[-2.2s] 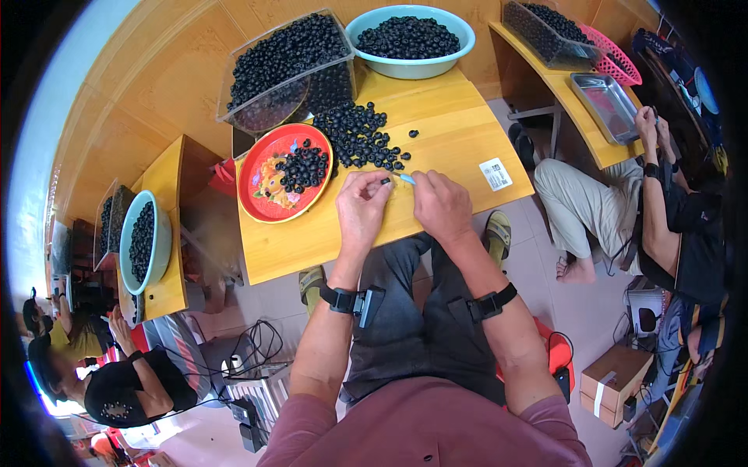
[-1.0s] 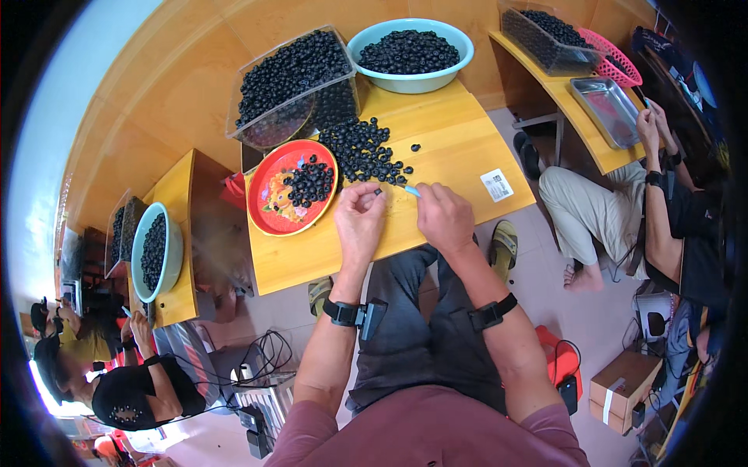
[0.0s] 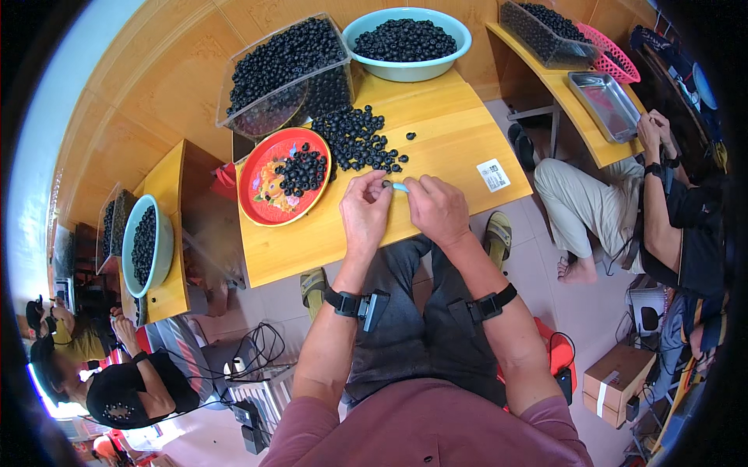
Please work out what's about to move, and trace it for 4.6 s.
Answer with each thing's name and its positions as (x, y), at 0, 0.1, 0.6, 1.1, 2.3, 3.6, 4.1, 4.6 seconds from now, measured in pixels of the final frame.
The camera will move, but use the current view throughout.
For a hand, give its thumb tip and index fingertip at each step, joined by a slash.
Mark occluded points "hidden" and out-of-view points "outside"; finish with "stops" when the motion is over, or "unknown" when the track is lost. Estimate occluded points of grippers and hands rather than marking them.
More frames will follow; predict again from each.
small black bead: hidden hidden hidden hidden (382, 182) (380, 182) (380, 182) (302, 168)
left hand: (388, 188)/(380, 173) (388, 187)/(380, 173) (370, 187)/(366, 179) (351, 169)/(350, 159) (385, 187)/(378, 175) (384, 187)/(373, 170) (384, 188)/(380, 179) (302, 174)/(297, 165)

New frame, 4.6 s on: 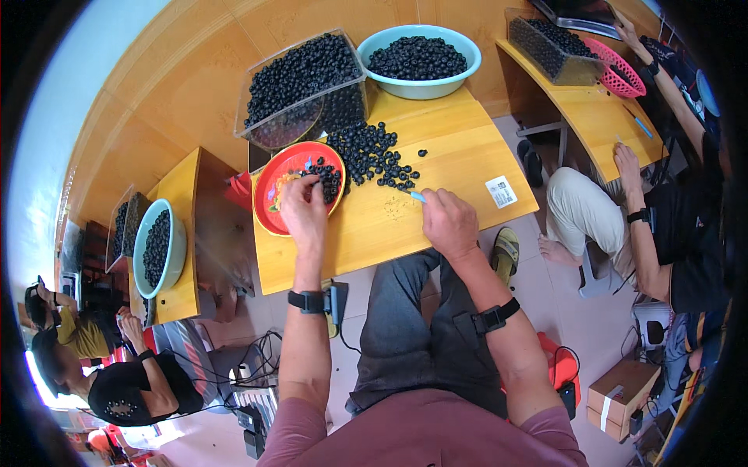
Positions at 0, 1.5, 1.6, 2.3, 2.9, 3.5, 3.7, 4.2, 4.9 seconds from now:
small blue-handled knife: (417, 196) (422, 192) (422, 192) (424, 194) (416, 200) (408, 211) (409, 210) (411, 204) (415, 203)
small black bead: hidden (354, 208) (354, 207) (379, 208) (392, 208) (394, 208) (394, 208) (391, 207) (382, 208)
left hand: (317, 187)/(313, 178) (363, 210)/(354, 201) (364, 208)/(354, 200) (386, 212)/(376, 202) (396, 210)/(393, 202) (397, 211)/(390, 198) (397, 212)/(390, 199) (395, 211)/(386, 197) (382, 209)/(377, 201)

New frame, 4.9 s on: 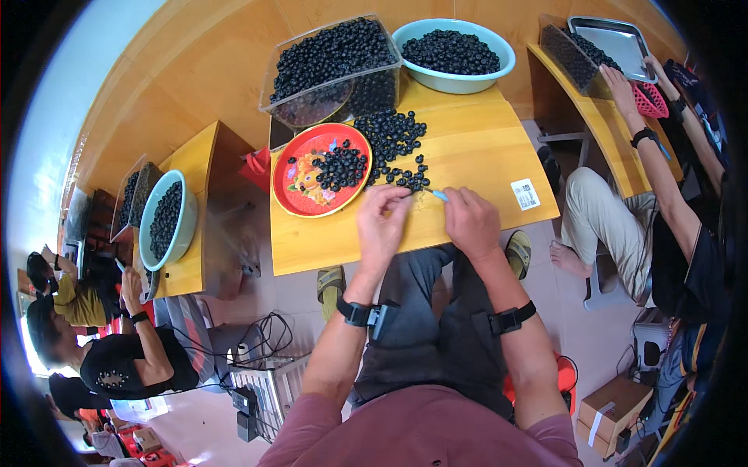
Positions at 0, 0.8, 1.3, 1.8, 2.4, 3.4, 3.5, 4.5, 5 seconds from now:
small black bead: hidden (387, 187) (401, 192) (411, 191) (418, 194) (412, 192) hidden hidden hidden
left hand: (406, 197)/(402, 189) (392, 193)/(380, 187) (404, 195)/(395, 188) (412, 197)/(411, 185) (421, 200)/(417, 184) (410, 197)/(406, 187) (387, 188)/(382, 179) (404, 196)/(398, 186) (420, 200)/(414, 185)

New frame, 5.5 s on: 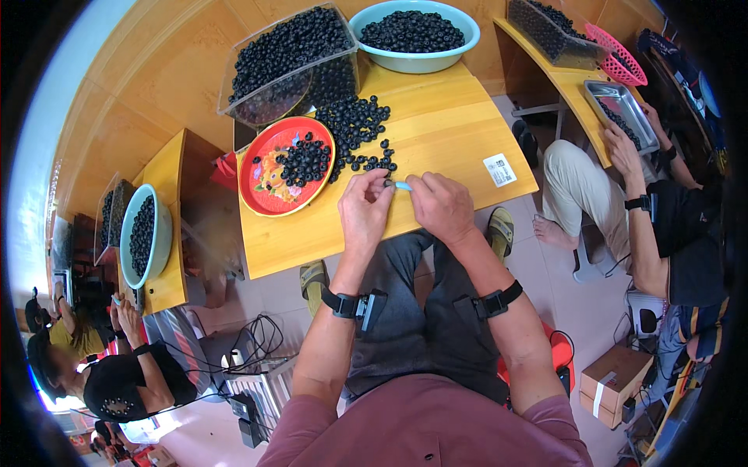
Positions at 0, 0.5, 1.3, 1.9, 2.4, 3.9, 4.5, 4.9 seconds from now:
small black bead: (388, 182) (382, 182) (311, 163) hidden hidden hidden hidden hidden
left hand: (390, 188)/(383, 172) (387, 186)/(375, 172) (313, 169)/(309, 162) (380, 179)/(369, 172) (388, 184)/(380, 176) stops

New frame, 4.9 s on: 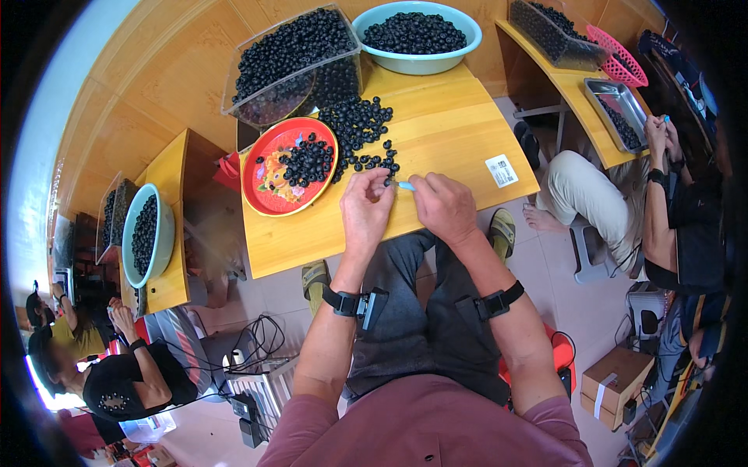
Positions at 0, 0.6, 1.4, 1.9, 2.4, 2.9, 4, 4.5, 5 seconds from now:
small black bead: (388, 182) (391, 183) (307, 162) hidden hidden hidden hidden hidden hidden
small black bead: hidden hidden hidden (363, 177) (360, 185) (384, 182) stops
left hand: (391, 187)/(385, 172) (393, 187)/(387, 173) (312, 166)/(310, 156) (362, 182)/(360, 173) (366, 188)/(362, 181) (385, 184)/(381, 179) (392, 188)/(382, 174) (390, 187)/(386, 180) (391, 189)/(384, 181)

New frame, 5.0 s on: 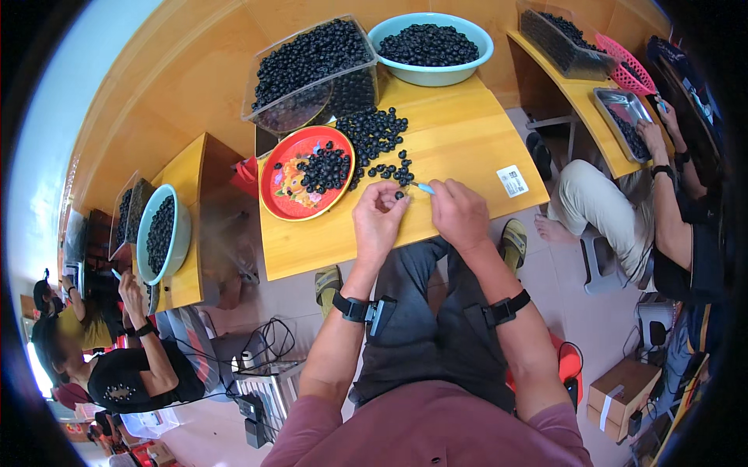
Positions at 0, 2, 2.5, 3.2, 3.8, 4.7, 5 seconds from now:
small black bead: (400, 195) (322, 176) hidden hidden hidden hidden hidden
small black bead: hidden hidden (388, 176) (401, 186) (406, 190) (403, 189) (396, 188)
left hand: (406, 197)/(399, 189) (325, 182)/(322, 174) (389, 183)/(383, 174) (404, 191)/(398, 181) (408, 194)/(400, 180) (406, 194)/(402, 185) (393, 191)/(390, 183)

